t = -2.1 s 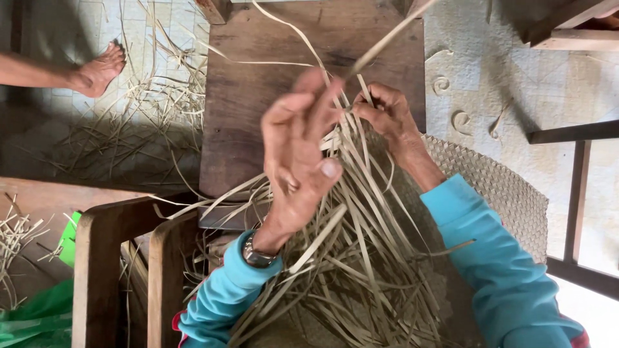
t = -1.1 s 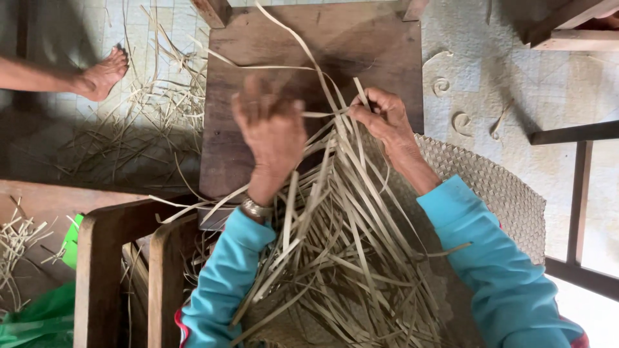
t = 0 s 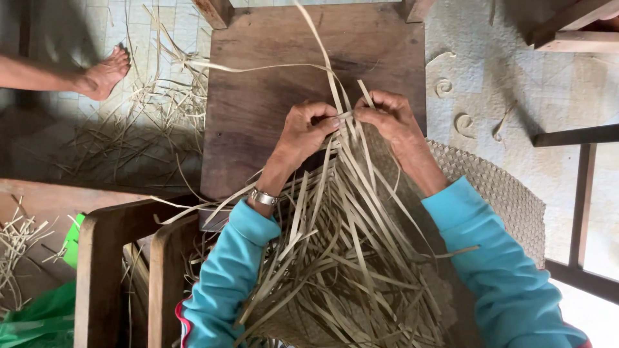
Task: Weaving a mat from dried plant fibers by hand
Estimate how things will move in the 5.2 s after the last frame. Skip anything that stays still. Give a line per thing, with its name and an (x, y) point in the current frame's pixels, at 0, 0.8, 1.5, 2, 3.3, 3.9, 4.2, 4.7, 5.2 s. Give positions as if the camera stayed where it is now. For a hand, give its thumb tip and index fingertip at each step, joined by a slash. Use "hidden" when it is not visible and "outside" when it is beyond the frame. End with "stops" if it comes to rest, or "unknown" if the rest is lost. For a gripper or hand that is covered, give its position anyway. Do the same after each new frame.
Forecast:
left hand: (340, 122)/(341, 117) (349, 110)/(342, 112) (348, 113)/(346, 116) (327, 118)/(326, 119) (325, 113)/(329, 113) (332, 115)/(334, 114) (331, 113)/(334, 110) (335, 112)/(329, 108) (339, 110)/(334, 110)
right hand: (352, 111)/(353, 111) (351, 120)/(352, 124) (353, 107)/(345, 95) (351, 109)/(346, 97) (343, 113)/(340, 110) (353, 129)/(345, 104) (343, 108)/(339, 111) (342, 101)/(340, 92) (337, 103)/(338, 97)

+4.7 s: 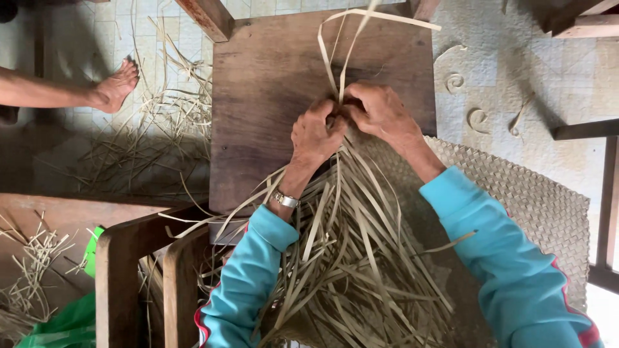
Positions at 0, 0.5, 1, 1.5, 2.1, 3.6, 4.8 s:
woven fiber mat with loose strands: (418, 245) (418, 245) (418, 246) (410, 259) (406, 258) (411, 251) (425, 265)
left hand: (341, 119)/(336, 115) (346, 117)/(340, 117) (344, 121)/(344, 119) (341, 118)/(342, 118) (332, 119)/(331, 115) (337, 111)/(339, 109) (331, 136)/(342, 131)
right hand: (348, 108)/(346, 98) (343, 110)/(344, 104) (335, 92)/(338, 97) (359, 155)/(361, 161) (349, 119)/(349, 118) (353, 126)/(353, 124) (363, 126)/(362, 129)

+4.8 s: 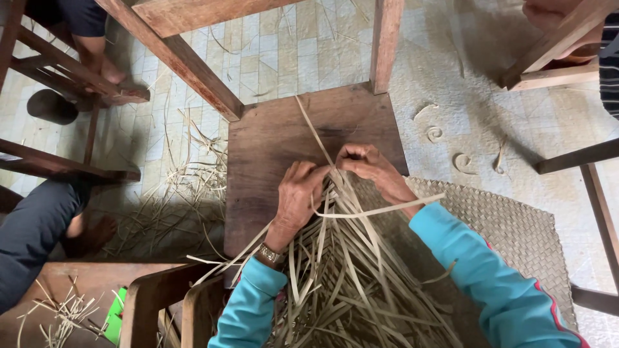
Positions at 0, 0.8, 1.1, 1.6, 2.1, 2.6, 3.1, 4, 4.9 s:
left hand: (319, 178)/(327, 173) (332, 159)/(330, 140) (333, 163)/(332, 164) (327, 161)/(328, 160) (327, 164)/(326, 162) (322, 164)/(325, 163) (322, 163)/(323, 162) (325, 161)/(327, 162) (327, 163)/(327, 162)
right hand: (337, 165)/(338, 168) (338, 166)/(340, 167) (339, 159)/(339, 161) (339, 166)/(334, 165) (331, 153)/(326, 151) (321, 145)/(323, 143) (336, 150)/(338, 147) (318, 159)/(320, 154) (320, 165)/(321, 158)

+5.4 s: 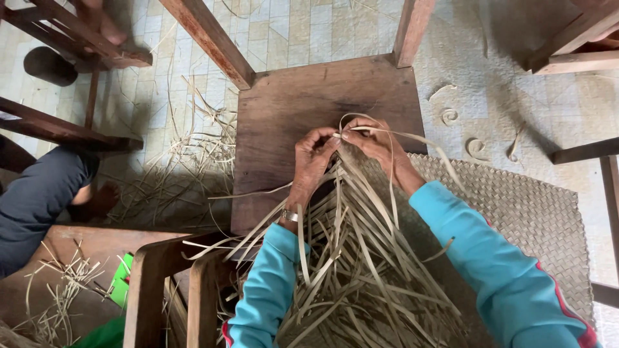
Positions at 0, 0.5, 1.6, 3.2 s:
woven fiber mat with loose strands: (421, 259) (421, 258) (423, 254) (434, 281)
left hand: (339, 138)/(336, 131) (336, 140)/(335, 137) (330, 147)/(334, 141) (338, 156)/(343, 141)
right hand: (341, 138)/(342, 138) (330, 131)/(336, 131) (337, 125)/(342, 123) (448, 155)/(453, 158)

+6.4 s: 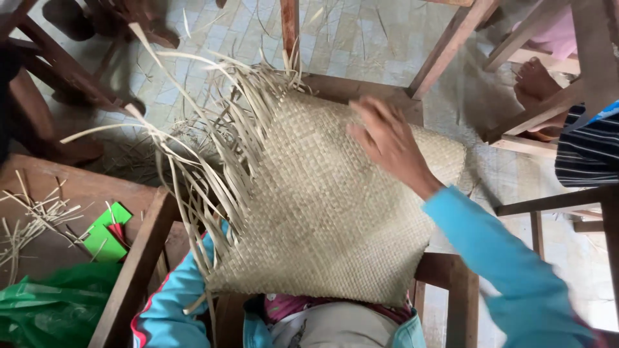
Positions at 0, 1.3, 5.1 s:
woven fiber mat with loose strands: (329, 198) (333, 198) (356, 179)
left hand: (266, 152)/(277, 160) (147, 225)/(149, 228) outside
right hand: (351, 152)/(343, 125) (370, 116)/(380, 95) (360, 223)/(351, 202)

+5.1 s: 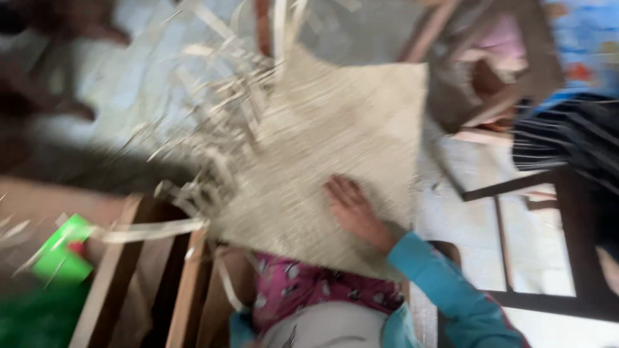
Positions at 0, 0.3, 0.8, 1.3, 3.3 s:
woven fiber mat with loose strands: (329, 164) (333, 159) (333, 166) (333, 164) (342, 169)
left hand: outside (193, 245)/(212, 265) (208, 255)/(205, 254) (221, 258)/(222, 267) (250, 237)/(235, 226)
right hand: (335, 208)/(326, 188) (333, 204)/(326, 185) (347, 210)/(341, 192) (382, 193)/(392, 167) unknown

